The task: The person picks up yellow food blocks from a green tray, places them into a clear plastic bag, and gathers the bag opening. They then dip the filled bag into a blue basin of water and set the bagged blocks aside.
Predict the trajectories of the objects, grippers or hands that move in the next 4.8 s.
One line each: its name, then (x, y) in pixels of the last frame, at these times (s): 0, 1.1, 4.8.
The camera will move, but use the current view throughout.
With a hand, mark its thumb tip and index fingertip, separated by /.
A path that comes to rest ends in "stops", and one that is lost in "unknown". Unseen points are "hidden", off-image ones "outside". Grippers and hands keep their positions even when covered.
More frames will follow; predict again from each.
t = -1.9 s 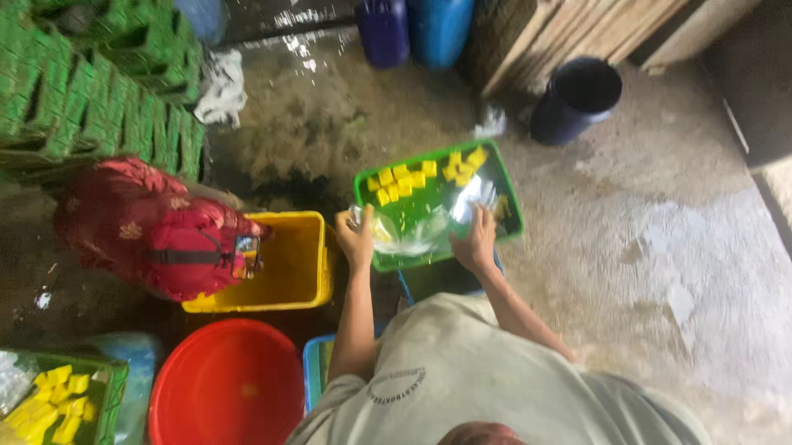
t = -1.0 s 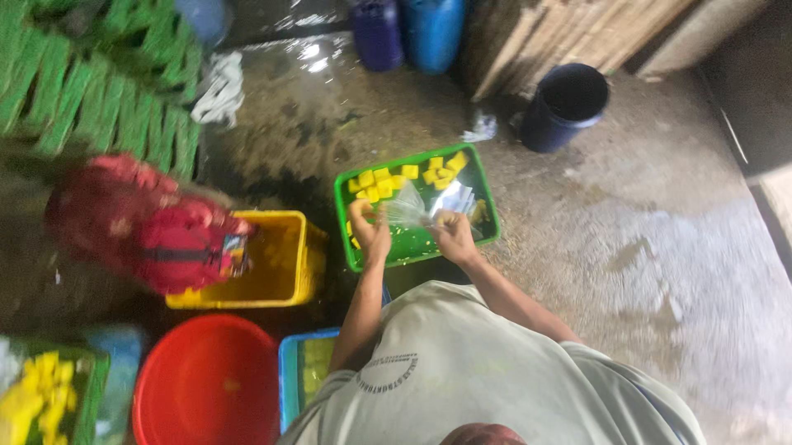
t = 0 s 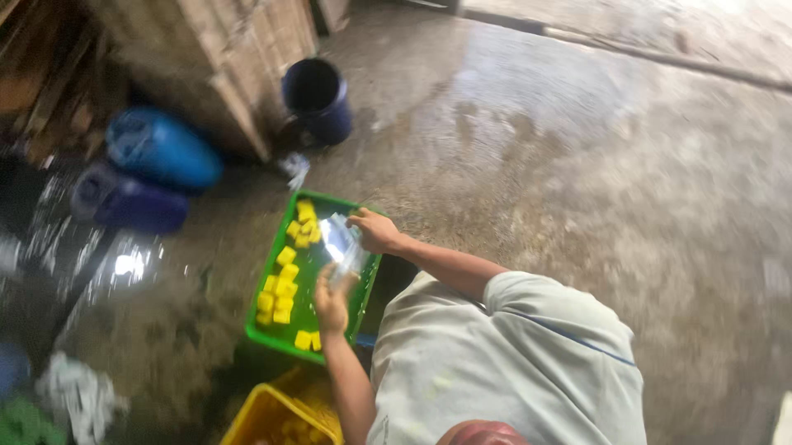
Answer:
clear plastic bag: (345, 257) (346, 282) (363, 286)
left hand: (337, 279)/(328, 269) (344, 294)/(330, 291) (358, 290)/(354, 289)
right hand: (364, 241)/(345, 226) (351, 281)/(337, 262) (364, 282)/(366, 282)

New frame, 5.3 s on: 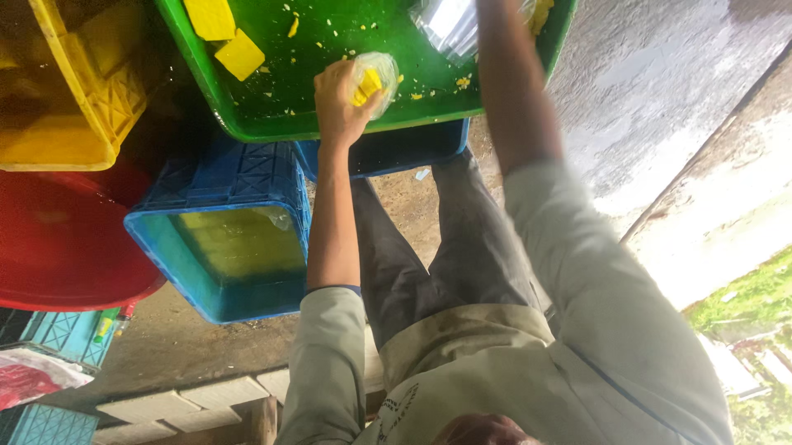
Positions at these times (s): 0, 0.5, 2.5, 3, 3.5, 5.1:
clear plastic bag: (374, 84) (374, 85) (407, 107) stops
stack of yellow food blocks: (366, 87) (365, 85) (402, 88) (389, 91) (390, 89) hidden
stack of yellow food blocks: hidden hidden hidden hidden (458, 46) (399, 105)
left hand: (377, 89)/(358, 63) (374, 80)/(361, 54) (385, 110)/(388, 84) (359, 119)/(353, 89) (380, 114)/(378, 97) (405, 114)/(383, 89)

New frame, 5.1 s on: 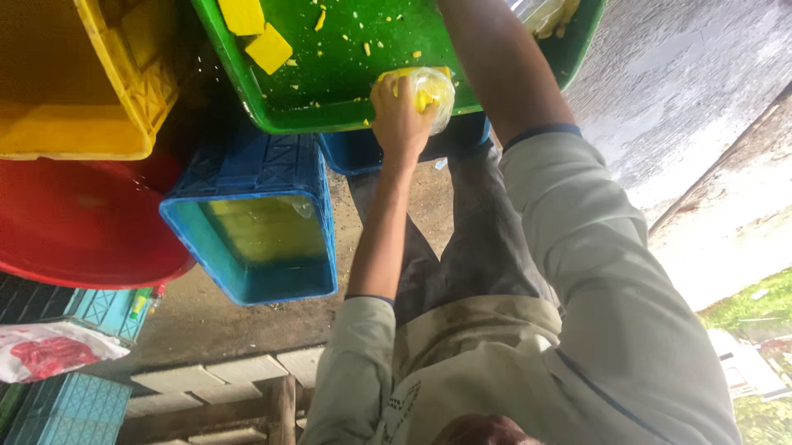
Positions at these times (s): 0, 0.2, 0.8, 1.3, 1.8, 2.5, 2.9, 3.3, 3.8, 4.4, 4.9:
clear plastic bag: (427, 96) (425, 103) (436, 102) (439, 104) (438, 98) (434, 101) (423, 87) (423, 66) (430, 70) (423, 101) (415, 97)
pair of yellow food blocks: (255, 31) (255, 31) (255, 31) (255, 31) (255, 31) (255, 31) (241, 25) outside (301, 18) (378, 43) (408, 90)
stack of yellow food blocks: hidden (438, 15) (445, 106) (452, 104) hidden hidden hidden hidden hidden hidden hidden
left hand: (430, 106)/(409, 81) (423, 105)/(407, 77) (430, 88)/(432, 80) (439, 113)/(438, 93) (452, 114)/(444, 82) (428, 86)/(441, 68) (422, 86)/(407, 54) (398, 72)/(393, 58) (399, 86)/(389, 73) (412, 112)/(417, 95) (395, 113)/(395, 100)

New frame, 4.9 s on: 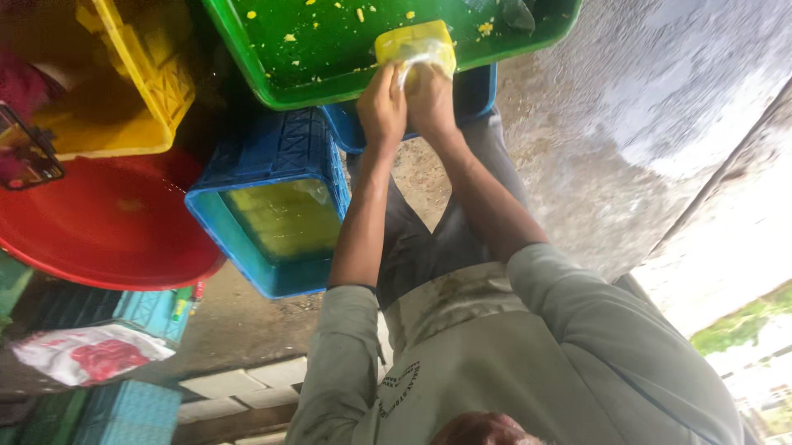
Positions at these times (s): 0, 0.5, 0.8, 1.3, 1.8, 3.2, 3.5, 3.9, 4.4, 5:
clear plastic bag: (416, 52) (427, 61) (431, 67) (424, 51) (414, 30) hidden hidden hidden hidden hidden
pair of yellow food blocks: (407, 44) (434, 82) (438, 86) hidden hidden hidden hidden hidden hidden hidden
left hand: (397, 70)/(395, 56) (407, 83)/(422, 46) (405, 87)/(420, 57) (416, 59)/(423, 41) (383, 62)/(383, 36) (353, 186)/(342, 176) (464, 34)/(451, 18) outside outside (392, 14)/(394, 2)
right hand: (404, 75)/(412, 61) (434, 84)/(452, 59) (433, 92)/(454, 70) (441, 92)/(445, 76) (455, 25)/(451, 12) outside unknown

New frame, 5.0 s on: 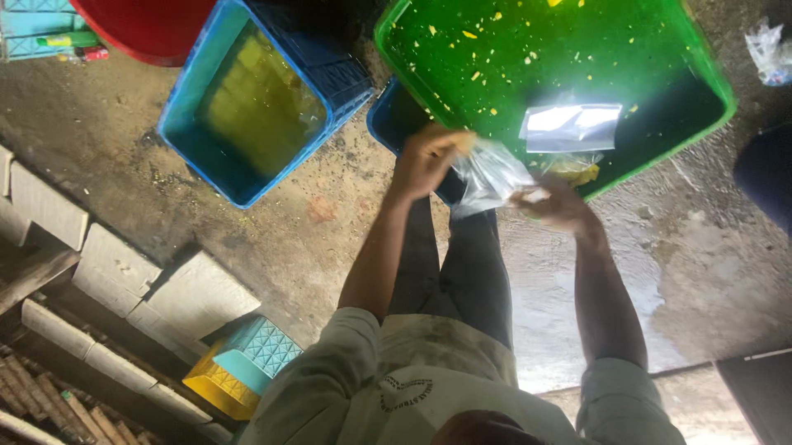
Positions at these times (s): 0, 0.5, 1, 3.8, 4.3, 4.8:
clear plastic bag: (490, 177) (498, 169) (501, 193) (437, 113) stops
left hand: (461, 146)/(467, 144) (432, 138)/(432, 139) (488, 216)/(488, 197) (423, 104)/(427, 82) (424, 105)/(424, 89) (416, 102)/(417, 88)
right hand: (514, 201)/(512, 186) (571, 191)/(565, 197) (500, 205)/(507, 202) unknown

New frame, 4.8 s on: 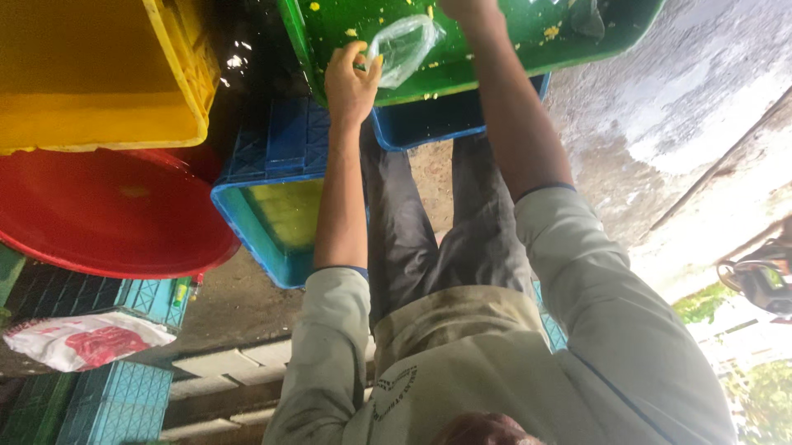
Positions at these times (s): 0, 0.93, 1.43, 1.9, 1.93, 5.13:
stack of yellow food blocks: hidden (392, 47) (388, 54) (384, 60) stops
left hand: (380, 58)/(366, 46) (399, 47)/(380, 28) (390, 52)/(373, 39) (389, 59)/(376, 31) (393, 59)/(376, 31) (385, 66)/(379, 57)

